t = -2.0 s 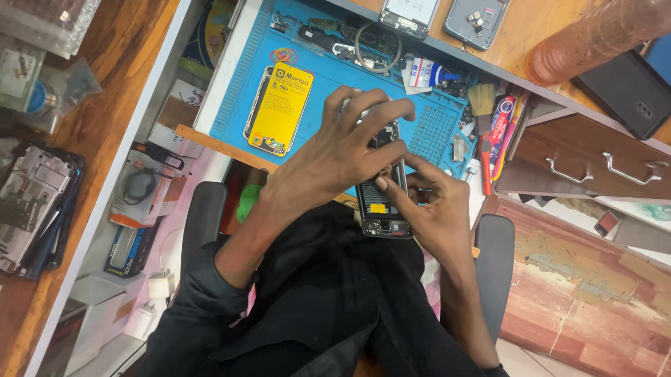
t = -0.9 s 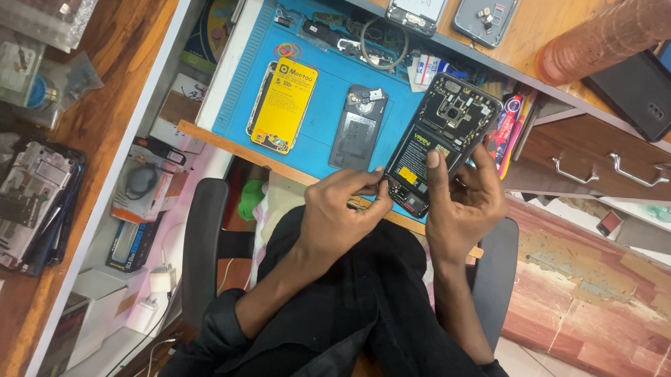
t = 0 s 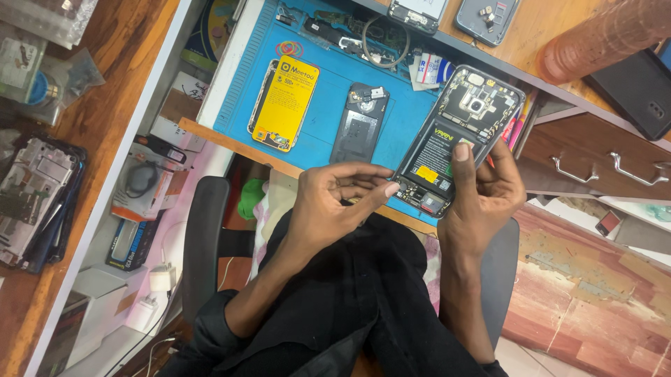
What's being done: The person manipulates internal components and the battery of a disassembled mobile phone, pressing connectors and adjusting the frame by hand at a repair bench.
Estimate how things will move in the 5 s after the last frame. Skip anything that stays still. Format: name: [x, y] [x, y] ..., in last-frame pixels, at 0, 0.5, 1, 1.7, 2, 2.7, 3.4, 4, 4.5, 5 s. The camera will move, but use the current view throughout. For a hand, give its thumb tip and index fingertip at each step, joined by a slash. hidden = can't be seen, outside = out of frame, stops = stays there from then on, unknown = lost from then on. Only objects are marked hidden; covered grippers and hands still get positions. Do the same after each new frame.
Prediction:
opened black smartphone with exposed battery: [457, 141] [454, 142] [456, 142] [453, 144] [453, 143] [449, 148] [434, 159] [427, 162] [419, 172] [420, 173]
left hand: [393, 188]/[392, 171] [384, 187]/[391, 181] [385, 187]/[394, 180] [385, 189]/[393, 182] [391, 193]/[400, 174] [391, 200]/[400, 184] [415, 162]/[419, 130] [410, 161]/[411, 137] [409, 154]/[408, 139] [413, 155]/[412, 141]
right hand: [459, 146]/[472, 125] [464, 146]/[471, 122] [465, 145]/[470, 124] [463, 148]/[470, 125] [477, 147]/[469, 128] [489, 150]/[466, 135] [464, 160]/[453, 136] [447, 163]/[446, 140] [439, 169]/[439, 146] [439, 170]/[437, 148]

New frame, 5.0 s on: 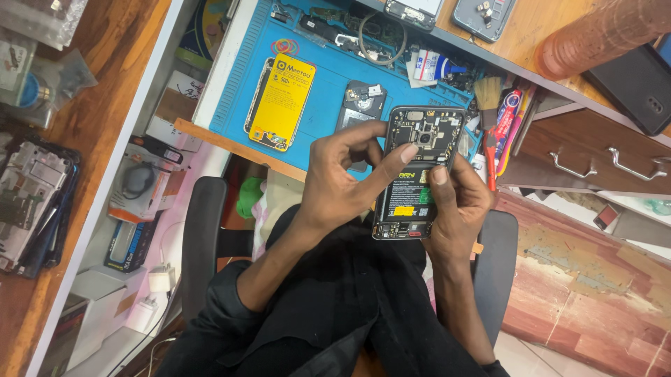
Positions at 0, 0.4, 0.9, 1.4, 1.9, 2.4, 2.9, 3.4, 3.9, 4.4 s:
opened black smartphone with exposed battery: [417, 172] [416, 173] [411, 174] [402, 174] [398, 171] [392, 167] [411, 163] [417, 175] [430, 191] [446, 182]
dark gray phone back cover: [360, 115] [360, 115] [360, 115] [360, 115] [360, 115] [360, 115] [360, 115] [360, 115] [360, 115] [357, 134]
left hand: [410, 155]/[409, 139] [411, 152]/[411, 143] [404, 152]/[402, 148] [397, 154]/[394, 149] [396, 157]/[391, 142] [388, 149]/[387, 138] [409, 190]/[403, 143] [427, 215]/[413, 149] [422, 219]/[417, 173] [378, 170]/[349, 116]
right hand: [437, 168]/[434, 146] [434, 170]/[432, 147] [431, 173]/[431, 148] [420, 159]/[412, 157] [419, 160]/[408, 156] [406, 169]/[403, 153] [427, 157]/[422, 144] [443, 163]/[430, 155] [444, 187]/[445, 165] [463, 176]/[463, 158]

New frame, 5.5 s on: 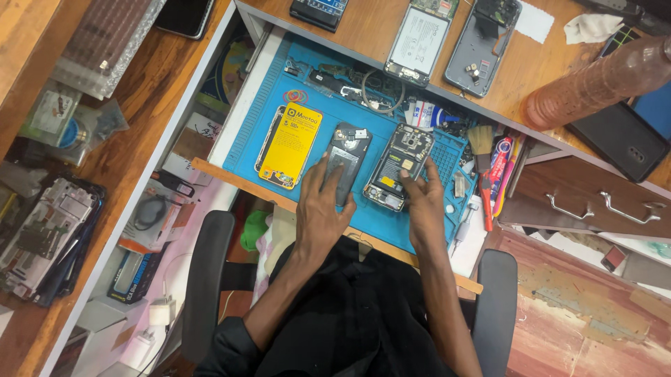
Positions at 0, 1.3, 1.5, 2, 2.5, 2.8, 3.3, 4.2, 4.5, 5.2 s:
opened black smartphone with exposed battery: [399, 168] [398, 170] [403, 173] [409, 185] [392, 195] [392, 197] [378, 166] [373, 162] [374, 161] [384, 167]
left hand: [349, 197]/[339, 167] [364, 181]/[363, 161] [384, 179]/[382, 157] [388, 200]/[382, 171] [385, 176]/[390, 163] [386, 173]/[391, 160] [364, 145]/[366, 137] [361, 148]/[358, 141] [361, 151]/[359, 140] [373, 158]/[369, 148]
right hand: [401, 173]/[417, 152] [411, 183]/[418, 159] [421, 186]/[423, 162] [431, 179]/[429, 176] [419, 185]/[416, 179] [423, 185]/[413, 182] [373, 229]/[403, 164] [361, 226]/[397, 159] [363, 225]/[380, 181] [368, 225]/[383, 181]

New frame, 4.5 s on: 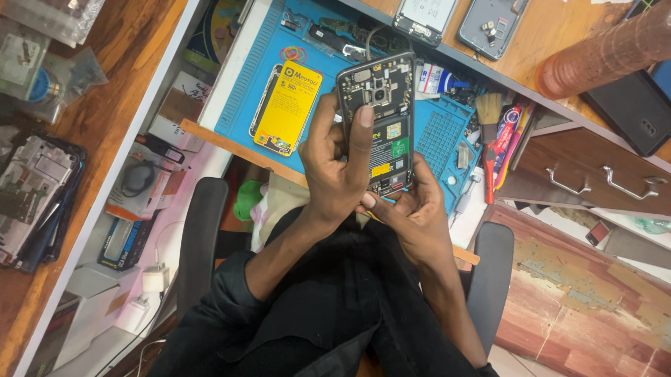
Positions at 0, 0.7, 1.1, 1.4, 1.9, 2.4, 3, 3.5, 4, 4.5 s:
opened black smartphone with exposed battery: [381, 127] [391, 133] [390, 131] [392, 133] [392, 134] [410, 155] [403, 156] [415, 161] [416, 167] [400, 157]
left hand: [368, 114]/[365, 101] [381, 122]/[377, 111] [379, 118]/[375, 105] [381, 118]/[376, 109] [382, 117]/[380, 109] [409, 139]/[408, 127] [401, 134]/[403, 123] [402, 143]/[408, 124] [415, 148]/[420, 133] [401, 136]/[413, 137]
right hand: [365, 197]/[384, 149] [370, 197]/[388, 150] [371, 201]/[388, 150] [369, 199]/[391, 146] [366, 197]/[384, 153] [433, 146]/[429, 121] [426, 146]/[421, 120] [435, 145]/[420, 126] [427, 155]/[394, 163] [425, 169]/[389, 171]

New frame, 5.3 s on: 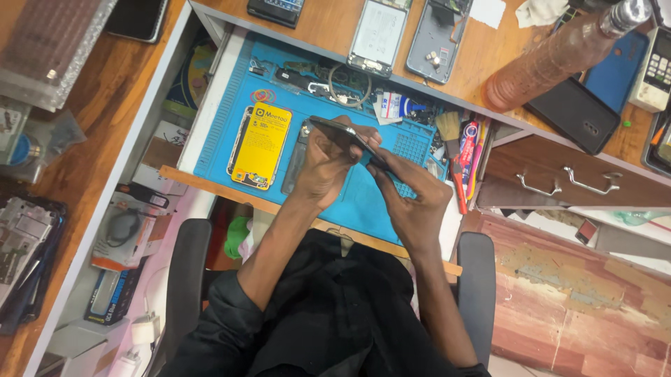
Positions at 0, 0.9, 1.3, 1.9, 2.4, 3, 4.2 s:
opened black smartphone with exposed battery: [354, 148] [388, 111] [393, 105] [407, 99] [403, 98] stops
left hand: [364, 155]/[358, 142] [343, 88]/[368, 33] [347, 80]/[377, 29] [358, 57]/[424, 39] [356, 59]/[424, 38] [353, 60]/[416, 35] [355, 73]/[399, 29]
right hand: [371, 168]/[378, 144] [354, 161]/[382, 96] [361, 151]/[383, 84] [373, 149]/[424, 85] [373, 144]/[422, 85] [371, 145]/[415, 89] [360, 147]/[391, 82]

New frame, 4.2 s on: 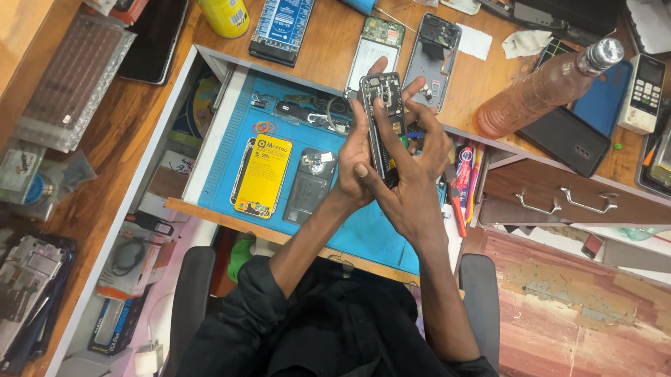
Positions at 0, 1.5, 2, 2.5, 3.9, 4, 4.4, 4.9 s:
opened black smartphone with exposed battery: [385, 128] [348, 187] [347, 190] [347, 194] [356, 198] stops
left hand: [343, 105]/[381, 66] [361, 168]/[358, 157] [360, 169]/[362, 165] [362, 175]/[363, 168] [379, 174]/[374, 173] stops
right hand: [350, 169]/[375, 111] [373, 191]/[365, 174] [373, 194]/[367, 180] [369, 198]/[368, 184] [382, 193]/[375, 185] stops

